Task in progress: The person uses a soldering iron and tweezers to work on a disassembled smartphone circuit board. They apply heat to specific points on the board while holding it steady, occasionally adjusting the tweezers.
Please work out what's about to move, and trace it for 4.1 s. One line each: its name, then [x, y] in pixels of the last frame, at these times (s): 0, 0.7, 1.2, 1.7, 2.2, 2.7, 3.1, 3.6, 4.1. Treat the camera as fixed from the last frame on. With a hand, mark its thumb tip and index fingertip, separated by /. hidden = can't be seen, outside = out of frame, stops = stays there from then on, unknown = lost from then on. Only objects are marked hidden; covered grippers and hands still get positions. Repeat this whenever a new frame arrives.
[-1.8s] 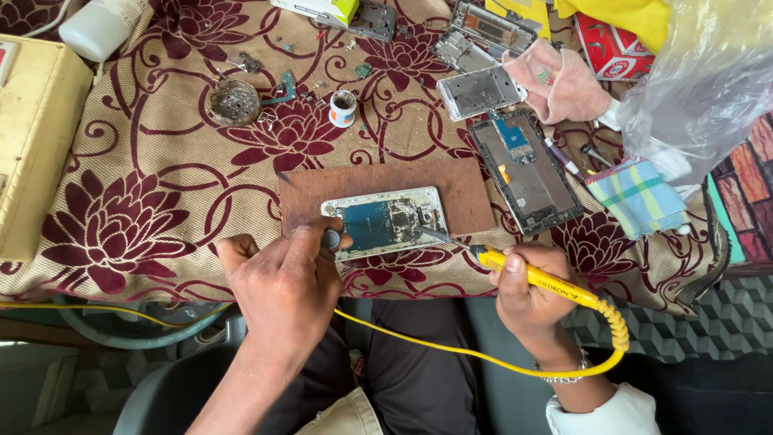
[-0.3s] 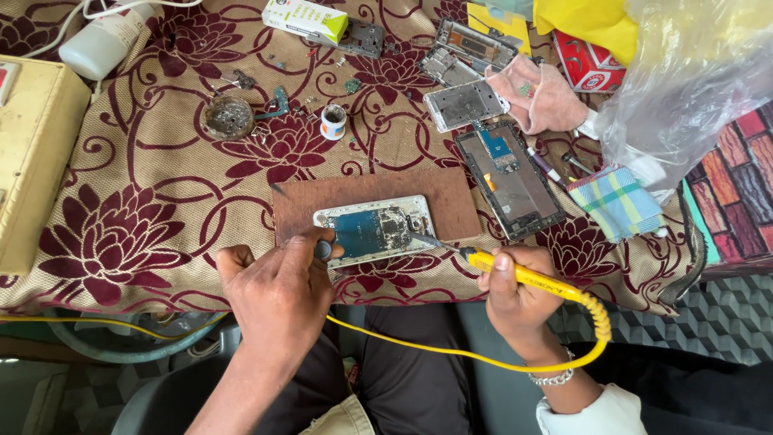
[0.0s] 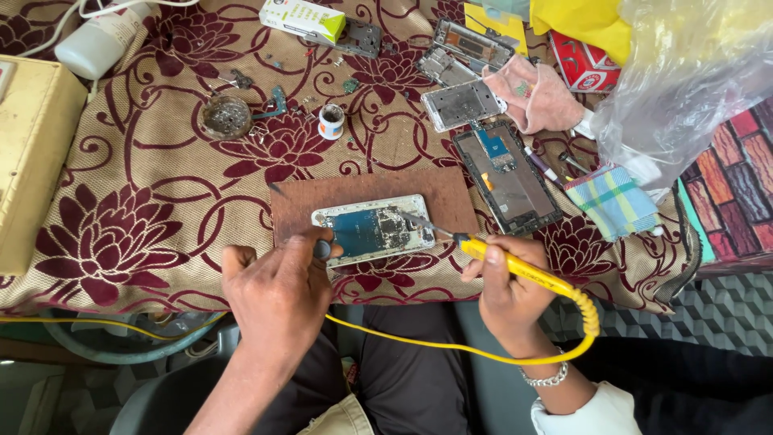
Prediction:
yellow soldering iron: [500, 259] [490, 250] [485, 246] [495, 247] [500, 249] [496, 229] [494, 227] [525, 225] [512, 236]
small hand tool with round grey end: [321, 249] [306, 265] [313, 262] [316, 262] [320, 264] [302, 261] [301, 249] stops
left hand: [304, 244]/[319, 236] [294, 255]/[310, 249] [291, 263]/[314, 245] [289, 268]/[316, 244] [298, 264]/[321, 247] [284, 262]/[306, 246] [285, 256]/[305, 239] [280, 251]/[305, 234] [286, 254]/[308, 234]
right hand: [493, 250]/[493, 242] [481, 244]/[483, 236] [478, 243]/[479, 232] [492, 241]/[486, 235] [500, 240]/[492, 235] [509, 219]/[491, 225] [504, 213]/[487, 229] [543, 208]/[518, 222] [525, 218]/[510, 230]

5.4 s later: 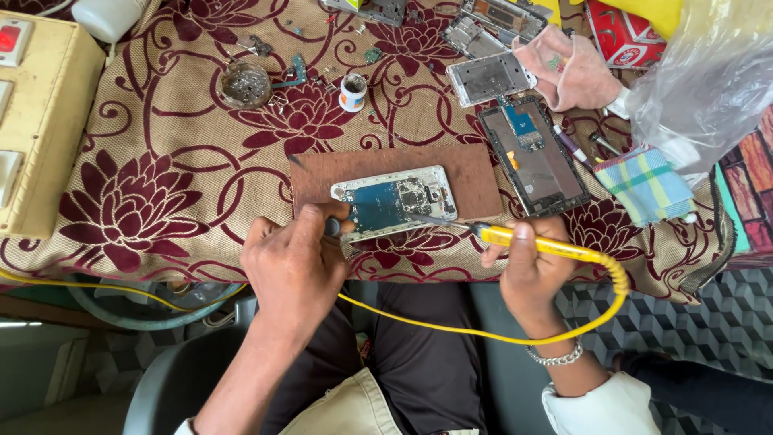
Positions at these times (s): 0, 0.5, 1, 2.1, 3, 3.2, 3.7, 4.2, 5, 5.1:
yellow soldering iron: [519, 239] [509, 259] [518, 249] [521, 238] [541, 209] [545, 208] [548, 220] [544, 227] [544, 236] [541, 235]
right hand: [521, 228]/[515, 232] [506, 250]/[509, 243] [511, 238]/[508, 237] [524, 225]/[515, 228] [560, 189]/[537, 204] [564, 189]/[543, 203] [563, 203]/[548, 211] [555, 212]/[544, 216] [550, 224]/[540, 225] [547, 224]/[538, 225]

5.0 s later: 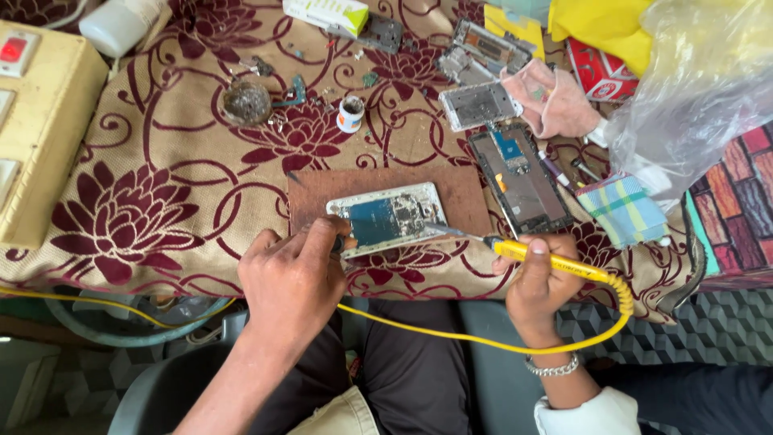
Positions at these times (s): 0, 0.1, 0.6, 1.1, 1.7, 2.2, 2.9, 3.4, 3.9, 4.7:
small hand tool with round grey end: [337, 244] [336, 243] [330, 242] [333, 243] [342, 242] [349, 241] [347, 242] [322, 233] [311, 233] [339, 238]
left hand: [320, 247]/[338, 233] [318, 250]/[336, 233] [311, 251]/[331, 235] [316, 249]/[333, 238] [328, 243]/[341, 232] [333, 242]/[345, 234] [336, 239]/[343, 234] [308, 242]/[324, 226] [299, 241]/[316, 223] [341, 232]/[344, 226]

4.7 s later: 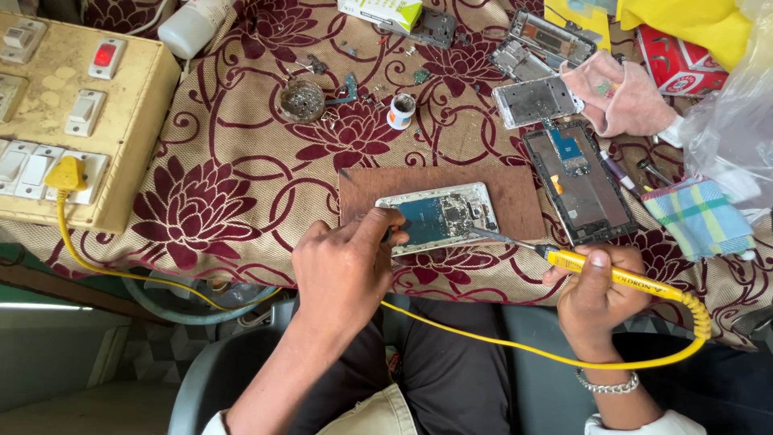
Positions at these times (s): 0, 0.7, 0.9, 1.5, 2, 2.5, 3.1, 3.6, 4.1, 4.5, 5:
yellow soldering iron: [589, 266] [578, 264] [577, 265] [582, 262] [576, 259] [574, 261] [578, 262] [590, 251] [580, 243] [578, 243] outside
left hand: [388, 230]/[391, 224] [374, 236]/[385, 224] [376, 236]/[383, 226] [369, 236]/[382, 226] [371, 235]/[386, 225] [374, 231]/[380, 228] [377, 231]/[381, 231] [382, 231]/[383, 225] [380, 233]/[385, 225] [376, 231]/[379, 229] [357, 233]/[365, 231]
right hand: [596, 255]/[589, 253] [582, 252]/[575, 250] [581, 252]/[574, 252] [588, 250]/[578, 250] [581, 249]/[572, 249] [578, 250]/[570, 251] [583, 249]/[573, 251] [603, 235]/[588, 239] [589, 232]/[574, 231] [584, 234]/[572, 228] outside

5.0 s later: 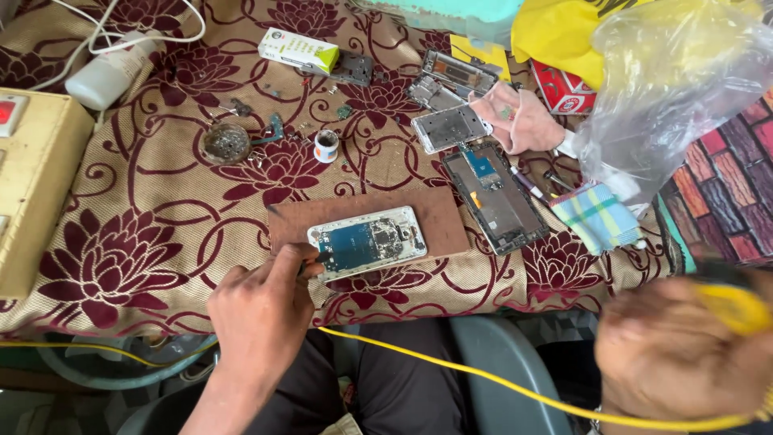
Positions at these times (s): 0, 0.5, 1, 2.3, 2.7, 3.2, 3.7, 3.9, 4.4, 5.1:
yellow soldering iron: [731, 308] [495, 252] [486, 251] [479, 258] [486, 249] [478, 255] [482, 254] [486, 254] [479, 259] [481, 257]
left hand: [293, 267]/[300, 264] [300, 266]/[307, 262] [311, 264]/[311, 261] stops
right hand: [769, 329]/[710, 291] [487, 245]/[480, 239] [474, 256]/[474, 236] [467, 263]/[467, 241] [475, 253]/[477, 233] [464, 260]/[466, 239] stops

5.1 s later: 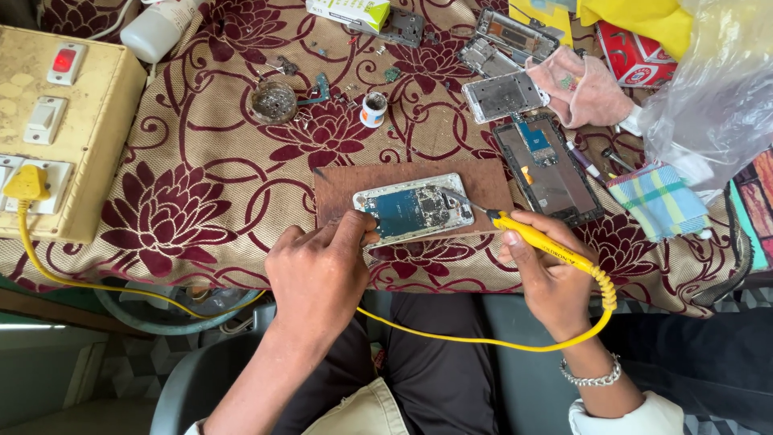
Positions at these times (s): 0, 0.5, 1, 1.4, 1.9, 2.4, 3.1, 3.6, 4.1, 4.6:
yellow soldering iron: [528, 234] [538, 236] [553, 230] stops
right hand: [511, 235]/[516, 215] [523, 239]/[529, 218] [548, 225]/[541, 217] stops

